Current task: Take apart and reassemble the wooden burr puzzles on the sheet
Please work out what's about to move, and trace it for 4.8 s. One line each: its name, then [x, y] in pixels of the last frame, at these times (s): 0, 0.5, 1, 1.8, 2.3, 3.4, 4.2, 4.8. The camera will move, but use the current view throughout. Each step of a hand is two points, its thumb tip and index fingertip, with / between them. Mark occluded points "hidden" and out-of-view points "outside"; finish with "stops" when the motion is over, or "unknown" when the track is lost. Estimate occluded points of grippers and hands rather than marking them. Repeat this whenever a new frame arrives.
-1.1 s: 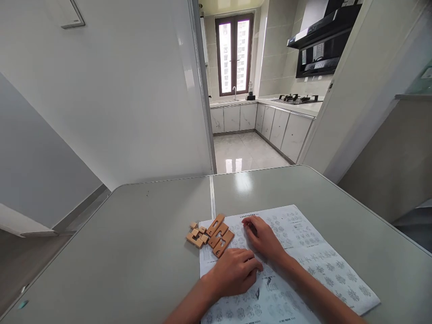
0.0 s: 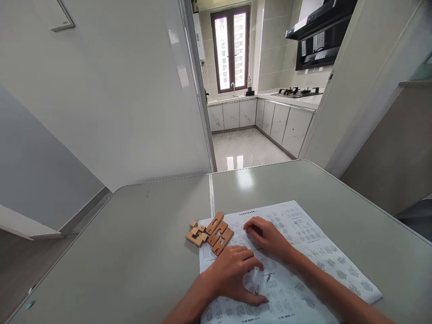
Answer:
light notched wooden puzzle bar: [193, 239] hidden hidden [188, 228] [242, 247] [244, 241] [248, 242] [248, 240]
pale notched wooden puzzle block: [198, 235] hidden hidden [192, 227] [247, 245] [253, 243] [257, 223] [260, 221]
tan notched wooden puzzle bar: [198, 228] hidden hidden [195, 224] [252, 243] [260, 249] hidden hidden
left hand: [269, 310]/[262, 272] [212, 229]/[211, 222] [204, 228]/[202, 223] [200, 225]/[190, 216] [258, 258]/[250, 227] [255, 258]/[245, 228] [258, 258]/[246, 231] [259, 258]/[246, 227]
right hand: [250, 229]/[245, 232] [251, 228]/[245, 232] [250, 228]/[245, 233] [250, 228]/[246, 233] [253, 217]/[250, 221] [255, 235]/[254, 232] [257, 218]/[255, 214] [258, 213]/[257, 217]

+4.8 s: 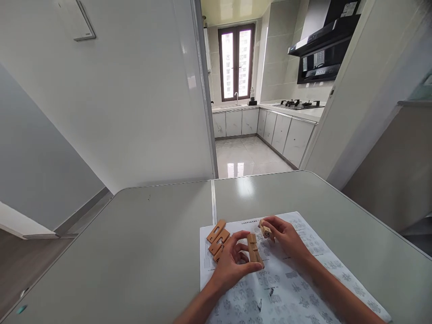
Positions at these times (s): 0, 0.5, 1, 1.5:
pale notched wooden puzzle block: [265, 230] [265, 238] [261, 243] [259, 243]
right hand: [263, 222]/[262, 226] [260, 229]/[268, 235] [262, 230]/[258, 238] [262, 231]/[258, 240]

